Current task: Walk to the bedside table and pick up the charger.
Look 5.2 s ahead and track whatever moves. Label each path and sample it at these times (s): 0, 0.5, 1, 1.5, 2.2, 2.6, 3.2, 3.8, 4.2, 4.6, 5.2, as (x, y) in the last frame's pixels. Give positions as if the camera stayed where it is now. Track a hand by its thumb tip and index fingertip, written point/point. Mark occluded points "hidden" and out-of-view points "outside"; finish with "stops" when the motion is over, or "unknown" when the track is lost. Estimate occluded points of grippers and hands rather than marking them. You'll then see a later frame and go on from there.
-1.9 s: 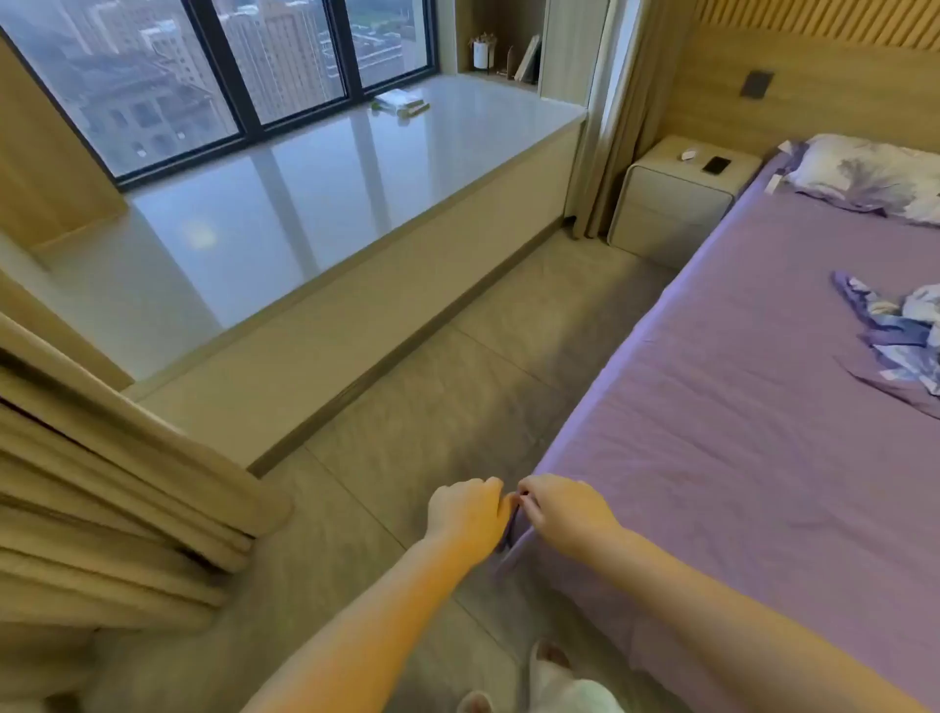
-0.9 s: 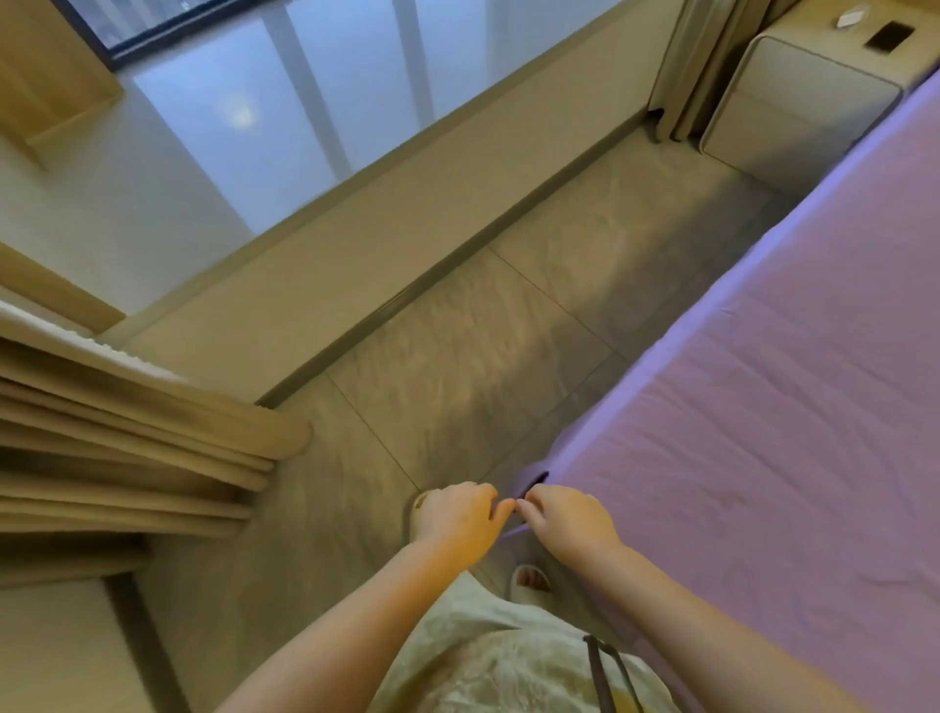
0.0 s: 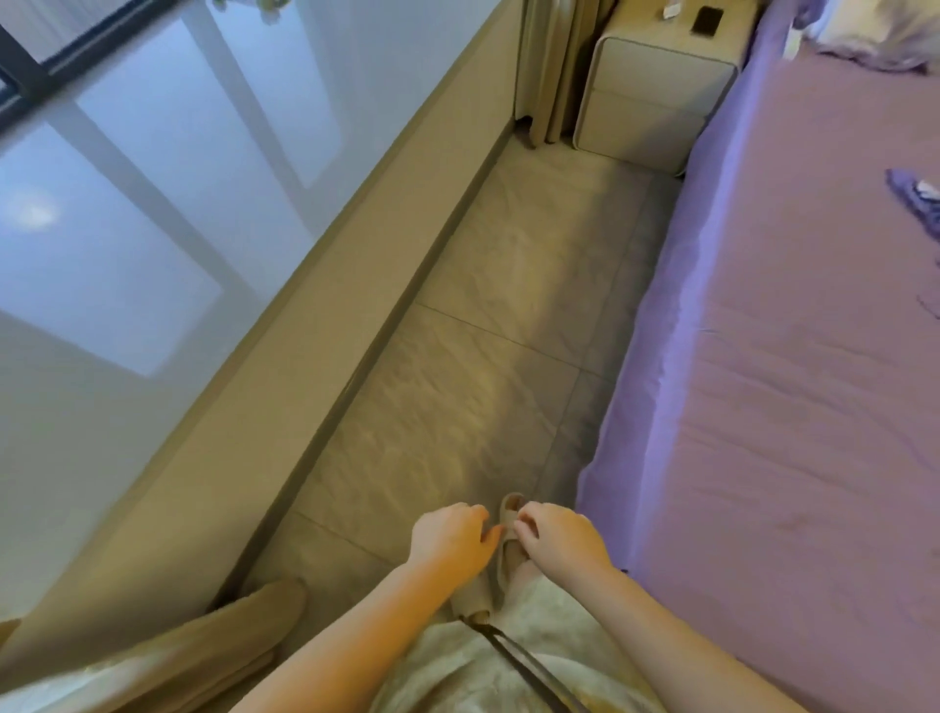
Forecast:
left hand: (503, 522)/(478, 532) (519, 401)/(495, 414) (524, 306)/(506, 319) (516, 219)/(502, 233) (601, 136)/(585, 154) (619, 106)/(604, 124) (634, 40)/(620, 55) outside/(682, 6) outside outside outside
right hand: (516, 514)/(518, 520) (540, 386)/(539, 400) (544, 302)/(543, 314) (532, 220)/(530, 230) (617, 137)/(612, 149) (633, 113)/(630, 126) (644, 45)/(641, 61) (707, 17)/(702, 32) outside/(718, 10) outside outside

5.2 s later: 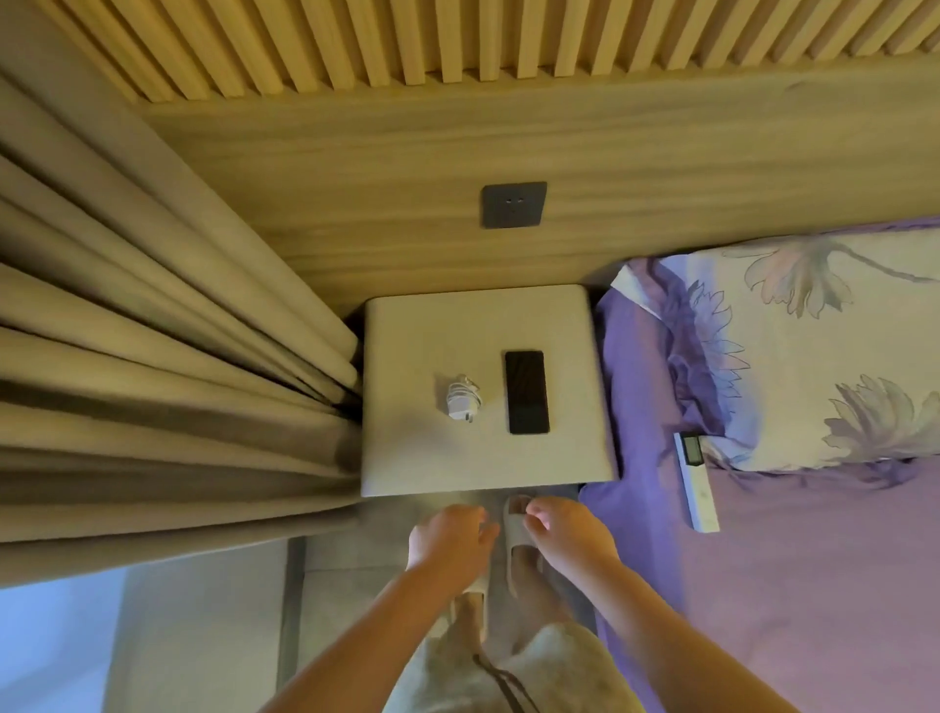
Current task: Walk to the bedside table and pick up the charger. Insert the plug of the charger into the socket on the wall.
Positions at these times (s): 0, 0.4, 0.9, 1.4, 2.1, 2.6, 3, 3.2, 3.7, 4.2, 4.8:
white charger with cable: (463, 400) (463, 400) (470, 391) (467, 389) (438, 306) (420, 247) (440, 238) (429, 219) (448, 222) (478, 188) (488, 212)
left hand: (492, 516)/(482, 541) (496, 422)/(487, 418) (480, 391)/(465, 370) (469, 378)/(455, 364) (439, 298)/(428, 287) (413, 229)/(403, 206) (439, 217)/(426, 203) (417, 181)/(403, 172) (439, 156)/(429, 180) (466, 177)/(468, 161) (468, 189)/(450, 165)
right hand: (530, 507)/(527, 513) (522, 420)/(518, 423) (489, 394)/(487, 389) (473, 383)/(475, 365) (507, 291)/(489, 290) (513, 237)/(506, 231) (457, 242)/(450, 213) (462, 246)/(454, 219) (503, 209)/(479, 199) (472, 191)/(458, 187) (492, 224)/(485, 178)

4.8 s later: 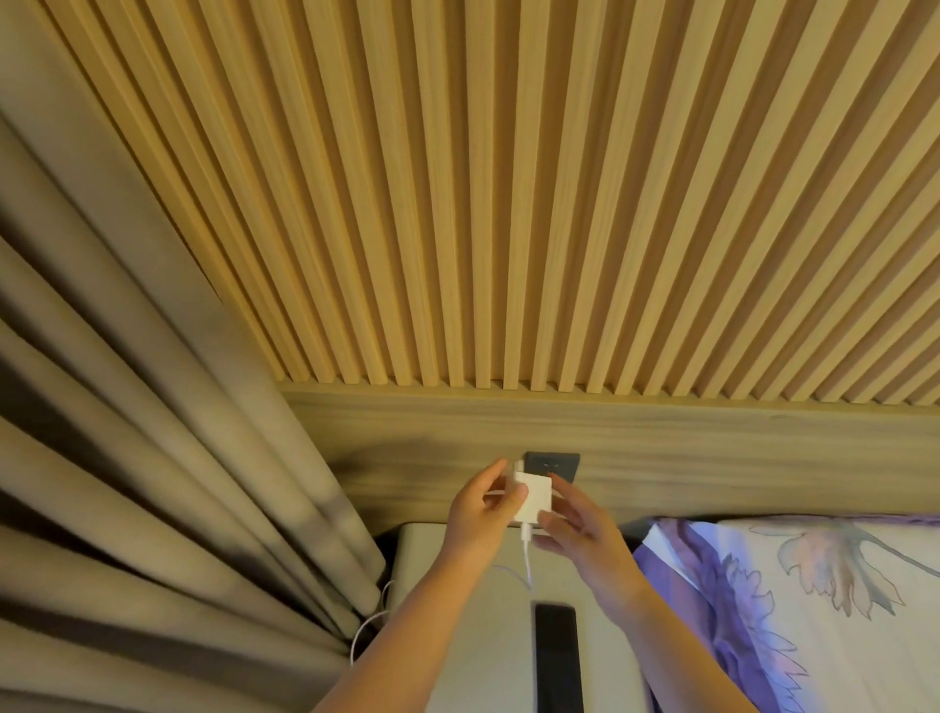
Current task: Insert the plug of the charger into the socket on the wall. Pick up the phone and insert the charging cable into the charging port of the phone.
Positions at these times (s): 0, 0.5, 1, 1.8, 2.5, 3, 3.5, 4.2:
white charger with cable: (533, 497) (558, 497) (552, 491) (551, 486) stops
left hand: (520, 485)/(505, 457) (545, 529)/(542, 514) (543, 561)/(552, 559) (541, 556)/(547, 560) (531, 559)/(538, 557) (541, 560)/(549, 557) (540, 553)/(546, 555) (522, 590)/(534, 584)
right hand: (538, 519)/(534, 481) (551, 493)/(553, 493) (549, 492)/(550, 497) (549, 482)/(547, 485) (548, 481)/(546, 488) (552, 481)/(551, 488) (548, 470)/(545, 480) (545, 613)/(538, 613)

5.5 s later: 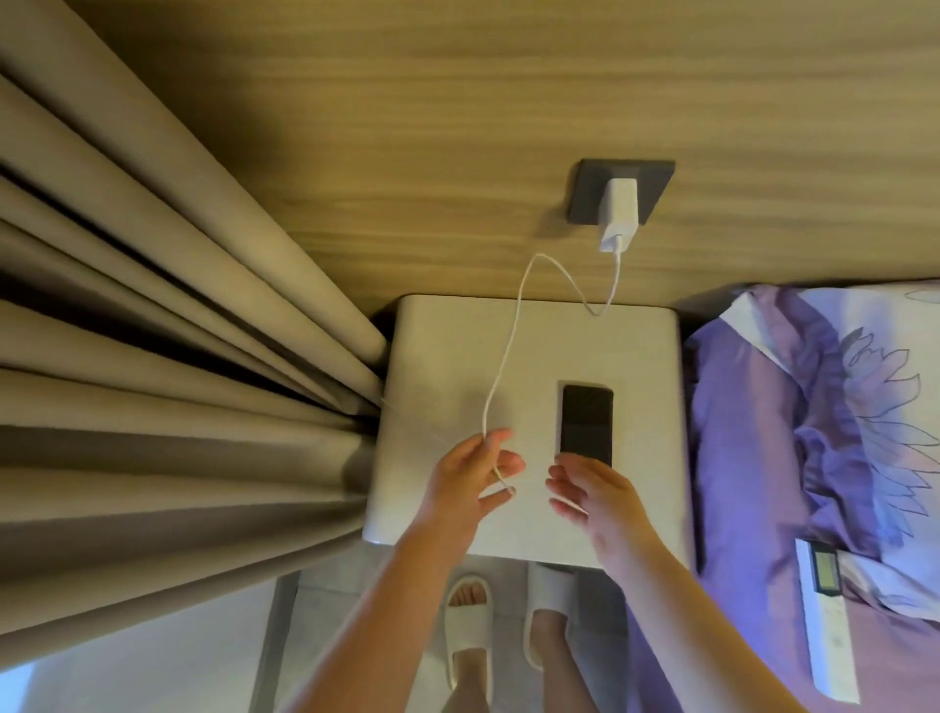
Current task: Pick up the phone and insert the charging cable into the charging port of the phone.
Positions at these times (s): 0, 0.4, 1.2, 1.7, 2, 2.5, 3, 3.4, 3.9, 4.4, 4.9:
white charger with cable: (618, 213) (617, 215) (613, 213) (601, 211) (596, 203) (594, 205) (636, 212) (734, 196) hidden hidden hidden
black smartphone: (586, 429) (586, 429) (586, 429) (586, 429) (586, 429) (592, 443) (615, 450) (545, 371) (665, 147) hidden hidden
left hand: (498, 436)/(517, 436) (480, 489)/(499, 485) (579, 497)/(588, 486) (546, 526)/(559, 509) (560, 451)/(561, 453) (588, 460)/(570, 453) (604, 469)/(616, 454) (554, 405)/(565, 405) unknown
right hand: (568, 463)/(553, 461) (565, 483)/(548, 485) (627, 500)/(607, 490) (646, 478)/(631, 476) (640, 466)/(624, 464) (638, 470)/(626, 466) (715, 462)/(685, 449) (909, 594)/(776, 573) unknown

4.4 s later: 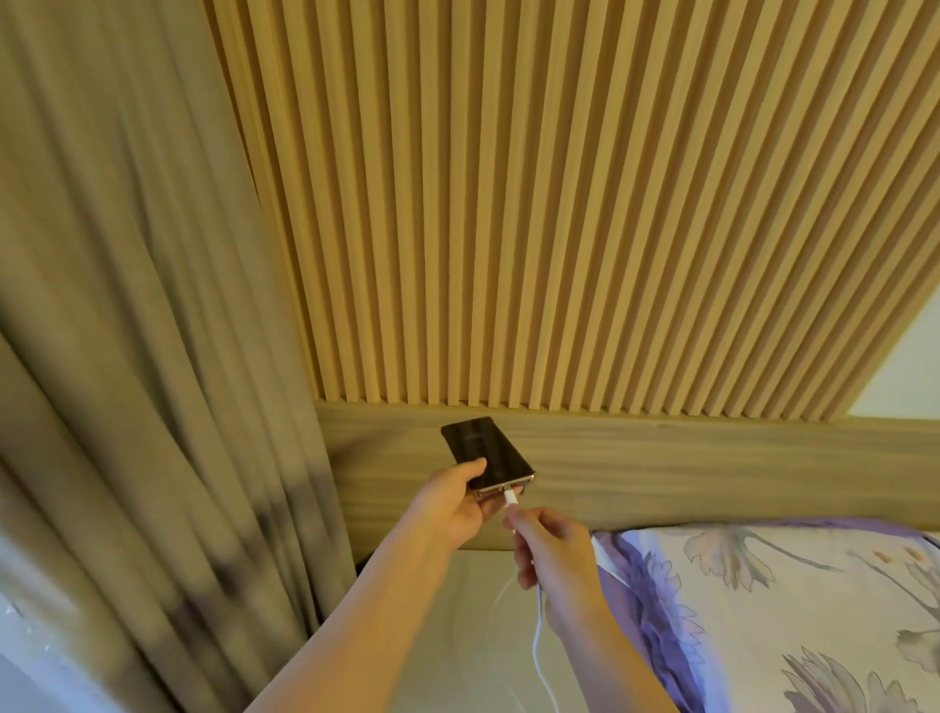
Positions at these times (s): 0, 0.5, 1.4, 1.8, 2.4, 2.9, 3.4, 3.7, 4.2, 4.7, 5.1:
black smartphone: (486, 454) (498, 446) (512, 414) (517, 400) (523, 385) (527, 370) (531, 365) (533, 370) (528, 407) (521, 495) (529, 551)
left hand: (492, 466)/(498, 470) (498, 466)/(498, 454) (485, 414)/(513, 413) (491, 400)/(515, 389) (492, 388)/(515, 368) (498, 377)/(514, 356) (503, 372)/(514, 351) (504, 377)/(516, 357) (502, 412)/(514, 395) (503, 496)/(515, 486) (513, 552)/(522, 542)
right hand: (510, 511)/(505, 535) (509, 516)/(504, 540) (543, 424)/(532, 414) (548, 413)/(545, 398) (557, 398)/(552, 381) (560, 382)/(555, 366) (563, 376)/(559, 360) (566, 379)/(563, 364) (556, 415)/(549, 401) (544, 500)/(536, 488) (552, 557)/(541, 549)

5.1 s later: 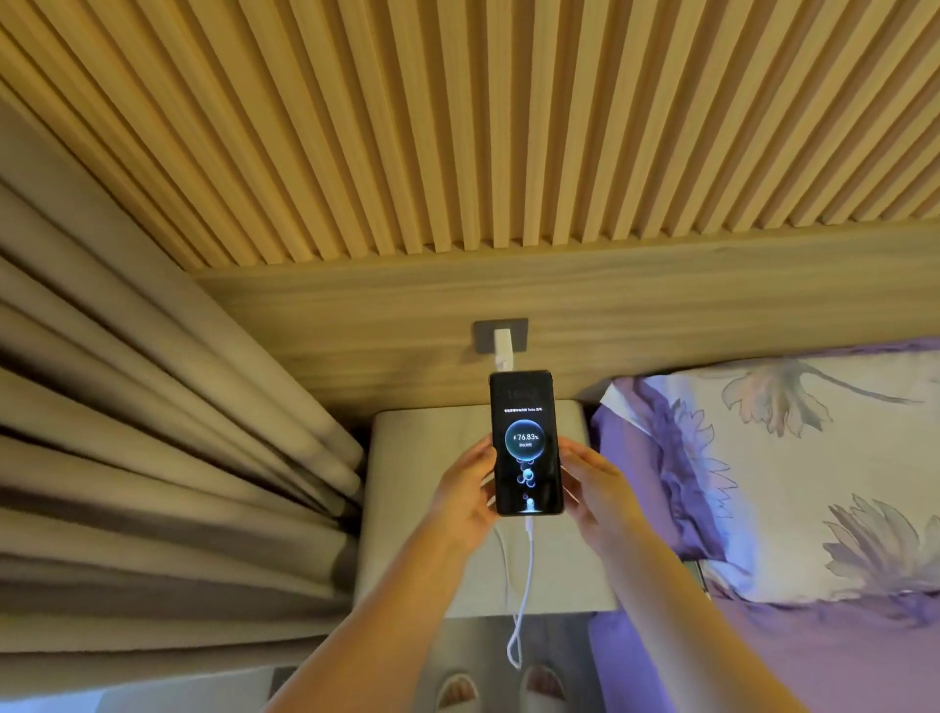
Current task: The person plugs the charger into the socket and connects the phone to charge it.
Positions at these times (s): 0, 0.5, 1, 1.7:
black smartphone: (526, 442) (539, 493) (543, 500) (539, 494)
left hand: (503, 448)/(515, 434) (519, 498)/(525, 486) (527, 501)/(527, 501) (522, 506)/(531, 495)
right hand: (554, 451)/(541, 440) (569, 511)/(554, 492) (577, 521)/(558, 501) (569, 520)/(548, 502)

